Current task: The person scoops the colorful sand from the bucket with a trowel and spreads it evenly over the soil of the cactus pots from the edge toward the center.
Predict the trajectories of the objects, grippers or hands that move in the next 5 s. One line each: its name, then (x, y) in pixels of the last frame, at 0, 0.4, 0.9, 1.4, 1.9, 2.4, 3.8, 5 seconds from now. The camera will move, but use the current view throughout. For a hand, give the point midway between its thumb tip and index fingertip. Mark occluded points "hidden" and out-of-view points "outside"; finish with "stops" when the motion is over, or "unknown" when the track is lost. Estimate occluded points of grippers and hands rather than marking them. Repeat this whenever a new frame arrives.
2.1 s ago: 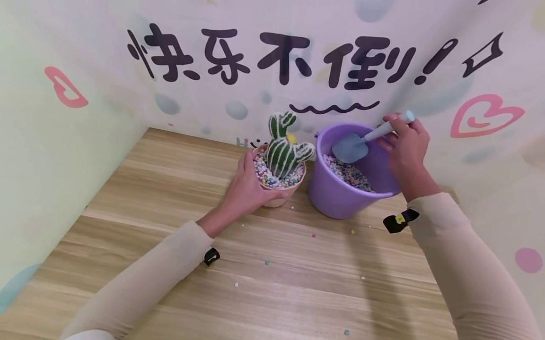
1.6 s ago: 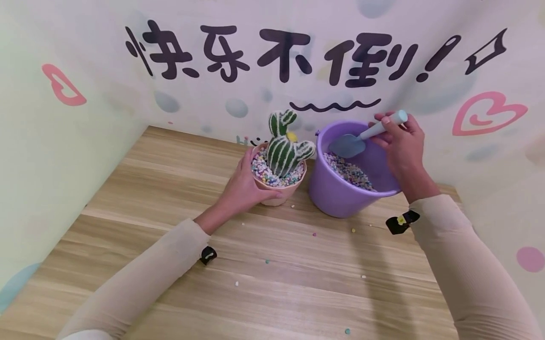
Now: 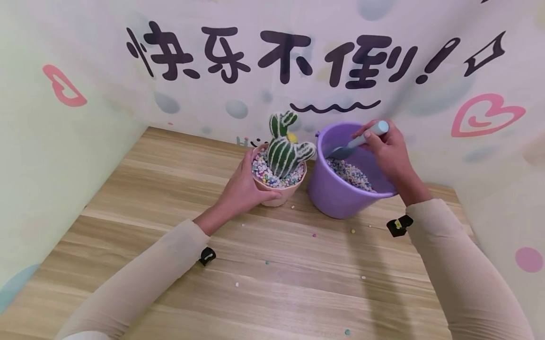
light blue trowel: (354, 144) (355, 147) (363, 151) (363, 153) (364, 153) (368, 160) (367, 160) (376, 148)
right hand: (362, 131) (362, 131) (369, 128) (374, 128) (374, 128) (382, 132) (384, 133) (410, 126)

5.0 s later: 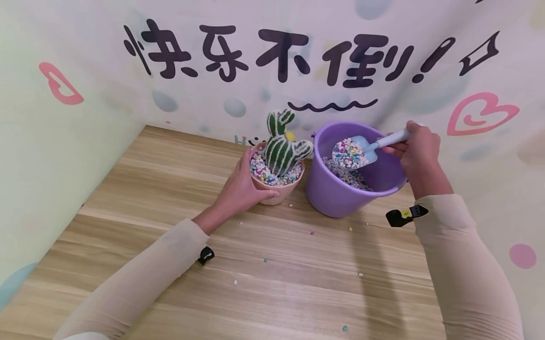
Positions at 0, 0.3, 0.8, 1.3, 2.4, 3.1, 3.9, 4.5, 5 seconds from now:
light blue trowel: (373, 146) (376, 148) (384, 153) (382, 162) (371, 179) (360, 183) (348, 183) (342, 177) (342, 174)
cactus in a pink pot: (277, 166) (277, 166) (276, 167) (275, 167) (274, 170) (273, 174) stops
left hand: (268, 168) (268, 168) (268, 171) (263, 169) (263, 174) (264, 179) stops
right hand: (406, 125) (411, 127) (421, 134) (423, 146) (417, 165) (404, 170) (391, 168) (382, 163) (381, 160)

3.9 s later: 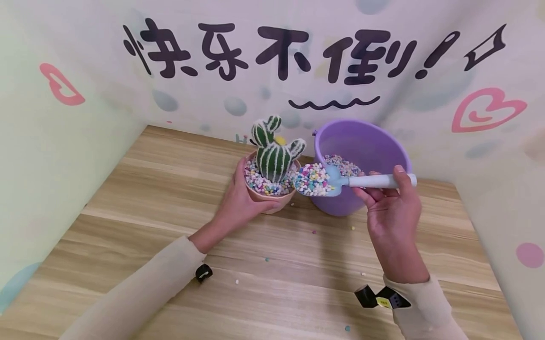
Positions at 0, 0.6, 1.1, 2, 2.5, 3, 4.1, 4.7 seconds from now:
light blue trowel: (350, 181) (343, 176) (343, 173) (347, 169) (347, 165) (346, 166) (329, 163) (331, 161)
right hand: (394, 166) (384, 161) (383, 158) (386, 152) (387, 148) (384, 149) (361, 145) (367, 146)

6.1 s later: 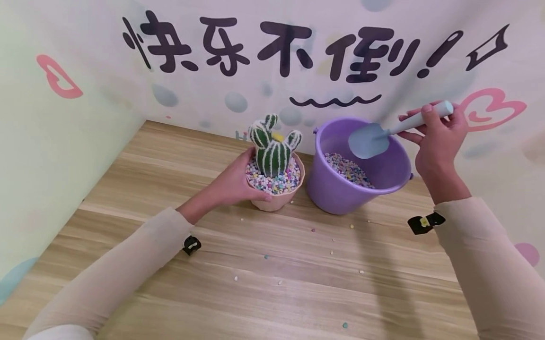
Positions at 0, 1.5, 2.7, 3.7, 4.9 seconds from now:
light blue trowel: (393, 130) (363, 136) (363, 146) (363, 152) (361, 153)
right hand: (425, 105) (371, 117) (372, 122) (374, 121) (368, 125)

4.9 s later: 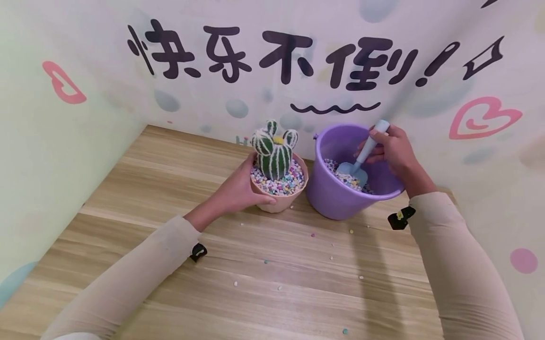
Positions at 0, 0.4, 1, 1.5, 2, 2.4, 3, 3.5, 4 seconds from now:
light blue trowel: (360, 160) (362, 158) (367, 149) (380, 146) (387, 151) (387, 159) (385, 172) (379, 184) (367, 191)
right hand: (368, 132) (374, 131) (392, 124) (412, 127) (424, 135) (425, 144) (424, 159) (421, 176) (408, 184)

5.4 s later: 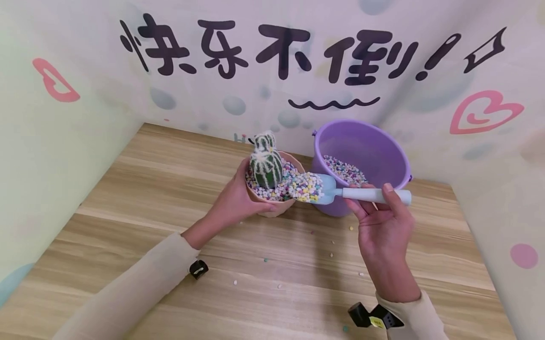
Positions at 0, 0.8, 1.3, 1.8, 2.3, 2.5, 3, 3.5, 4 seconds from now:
light blue trowel: (345, 193) (338, 189) (338, 189) (337, 188) (337, 186) (337, 183) (339, 174) (337, 164) (336, 158)
right hand: (383, 185) (371, 179) (370, 178) (367, 176) (367, 173) (368, 172) (367, 167) (362, 157) (357, 153)

